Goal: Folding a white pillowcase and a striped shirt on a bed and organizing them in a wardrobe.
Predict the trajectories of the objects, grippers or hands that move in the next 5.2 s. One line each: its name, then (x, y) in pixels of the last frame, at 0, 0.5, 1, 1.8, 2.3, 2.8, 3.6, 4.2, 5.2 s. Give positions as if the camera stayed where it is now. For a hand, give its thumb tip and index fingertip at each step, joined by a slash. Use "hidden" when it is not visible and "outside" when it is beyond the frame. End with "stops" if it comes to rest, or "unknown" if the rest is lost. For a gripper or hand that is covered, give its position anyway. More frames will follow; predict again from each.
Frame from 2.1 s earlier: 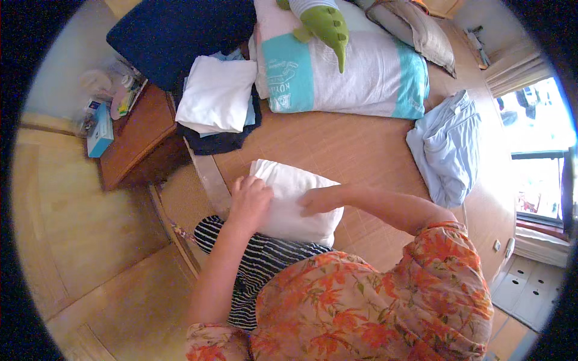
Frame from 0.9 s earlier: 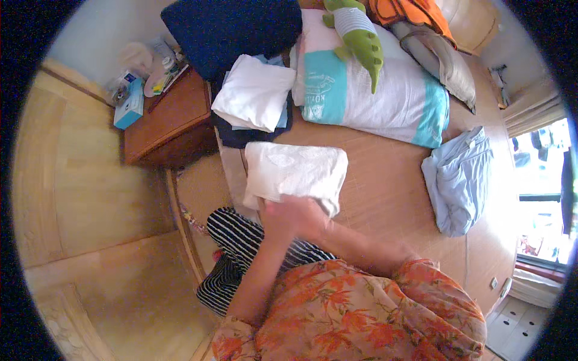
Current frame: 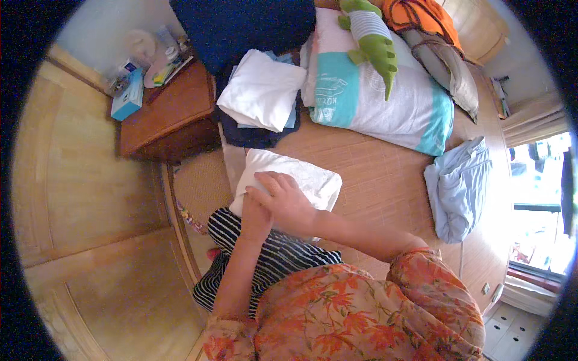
folded white cloth: (289, 192) (286, 191) (282, 189) (286, 184) (278, 222) (285, 221) (281, 215) stops
left hand: (274, 203)/(273, 192) (271, 190)/(266, 177) (263, 177)/(258, 162) (277, 168)/(269, 157) (254, 196)/(255, 193) (287, 205)/(286, 200) (321, 225)/(316, 216) (316, 213)/(309, 197) (229, 210)/(232, 202)
right hand: (269, 204)/(253, 186) (258, 209)/(258, 204) (259, 200)/(257, 192) (281, 210)/(279, 204) (310, 211)/(303, 207) (326, 209)/(325, 201) (329, 229)/(325, 223) (319, 237)/(315, 235) (272, 226)/(266, 212)

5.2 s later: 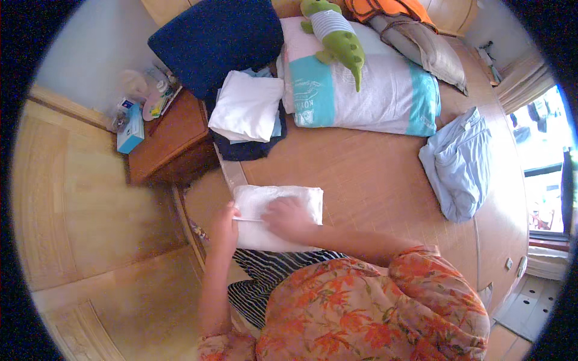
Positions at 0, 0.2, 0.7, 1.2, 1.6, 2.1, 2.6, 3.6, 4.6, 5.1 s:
folded white cloth: (278, 218) (281, 215) (303, 182) (319, 180) (324, 180) (311, 183) (328, 188) stops
left hand: (234, 218)/(236, 210) (243, 229)/(244, 217) (213, 209)/(211, 199) (284, 220)/(281, 208) (295, 172)/(291, 149) (284, 188)/(278, 164) (307, 228)/(291, 197) (299, 223)/(279, 203) (244, 244)/(227, 233) outside
right hand: (275, 228)/(267, 215) (306, 248)/(290, 225) (343, 175)/(331, 162) (317, 159)/(323, 129) (293, 200)/(287, 176) (329, 200)/(329, 174) (310, 202)/(307, 178) (389, 189)/(400, 179) (380, 183)/(392, 169) (365, 176)/(373, 160)

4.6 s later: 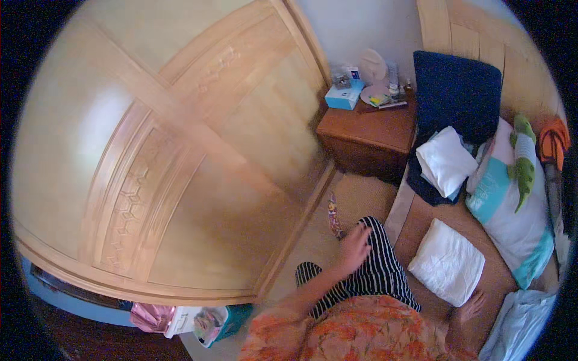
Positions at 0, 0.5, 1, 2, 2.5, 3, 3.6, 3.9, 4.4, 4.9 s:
wooden sliding wardrobe door: (135, 176) (130, 189) (131, 182) (171, 141) (174, 157) (176, 165) (192, 140) (230, 112) (221, 112) (225, 109)
pink and blue striped pillowcase: hidden hidden hidden hidden (177, 252) (177, 252) (177, 252) (177, 252) (177, 252) (190, 252)
left hand: (368, 246)/(367, 228) (165, 231)/(162, 231) (192, 150)/(191, 144) (242, 102)/(234, 93) (234, 221)/(234, 216) (196, 229)/(187, 230) (207, 212)/(201, 209) (232, 181)/(224, 181) (235, 210)/(235, 205) (201, 256)/(199, 254)
right hand: (468, 295)/(483, 290) (465, 279)/(479, 272) unknown

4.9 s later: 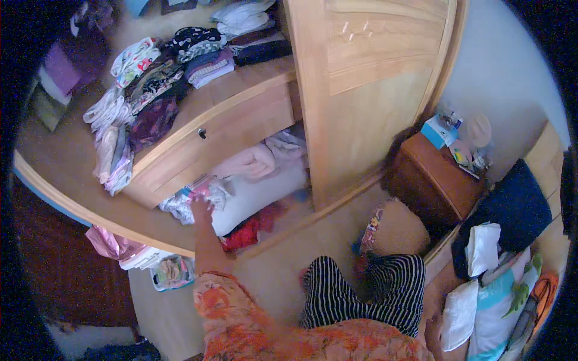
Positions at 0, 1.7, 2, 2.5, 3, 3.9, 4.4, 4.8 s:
pink and blue striped pillowcase: (196, 190) (222, 212) (405, 317) outside hidden (475, 301) (471, 321) (447, 318)
left hand: (200, 197)/(197, 192) (208, 230)/(209, 230) (367, 333)/(372, 316) outside outside (412, 258)/(415, 246) (382, 274)/(384, 268) (369, 290)/(373, 278)
right hand: (434, 322)/(440, 315) (427, 304)/(434, 293) (394, 286)/(389, 272) (416, 350)/(420, 337) (447, 326)/(450, 310) (489, 307)/(488, 303) outside/(440, 354) (419, 330)/(414, 320)

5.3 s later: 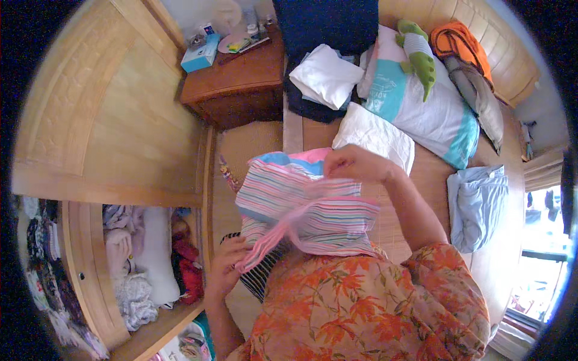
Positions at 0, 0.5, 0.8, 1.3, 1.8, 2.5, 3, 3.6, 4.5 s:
pink and blue striped pillowcase: (303, 206) (298, 214) (289, 213) (280, 204) (243, 123) (235, 99) (247, 176) (180, 186) (154, 199)
left hand: (247, 261)/(249, 251) (244, 282)/(245, 278) (239, 286)/(237, 282) (252, 264)/(248, 262) (92, 144)/(92, 133) (71, 124)/(73, 114) (169, 107)/(172, 89) (85, 104)/(96, 102) (44, 145)/(51, 139)
right hand: (332, 182)/(326, 180) (326, 165)/(313, 155) (321, 143)/(314, 128) (292, 275)/(261, 242) (358, 62)/(353, 52) outside (146, 94)/(150, 67) (267, 191)/(255, 166) (266, 201)/(265, 186)

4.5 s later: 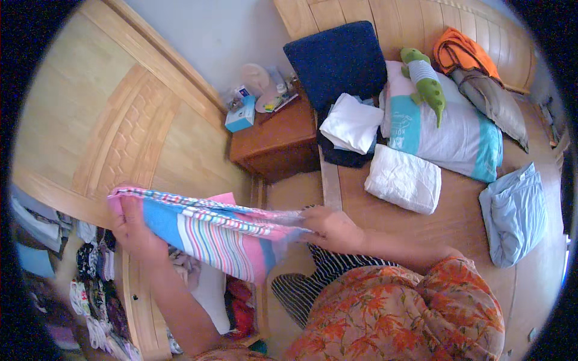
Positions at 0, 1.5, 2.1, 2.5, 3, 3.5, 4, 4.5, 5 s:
pink and blue striped pillowcase: (217, 235) (266, 187) (280, 201) (274, 189) (263, 160) (277, 183) (359, 214) (366, 210) (362, 215)
left hand: (130, 191)/(134, 187) (162, 222)/(163, 215) (190, 243)/(191, 232) (164, 222)/(164, 209) (163, 212)/(164, 206) (171, 219)/(172, 213) (323, 289)/(326, 284) (369, 232)/(367, 213) (357, 217)/(349, 199)
right hand: (304, 239)/(303, 228) (329, 108)/(327, 105) (349, 118)/(346, 116) (333, 86)/(331, 86) (326, 62)/(322, 63) (344, 77)/(341, 75) (445, 203)/(445, 205) (440, 204)/(440, 203) (402, 181)/(403, 169)

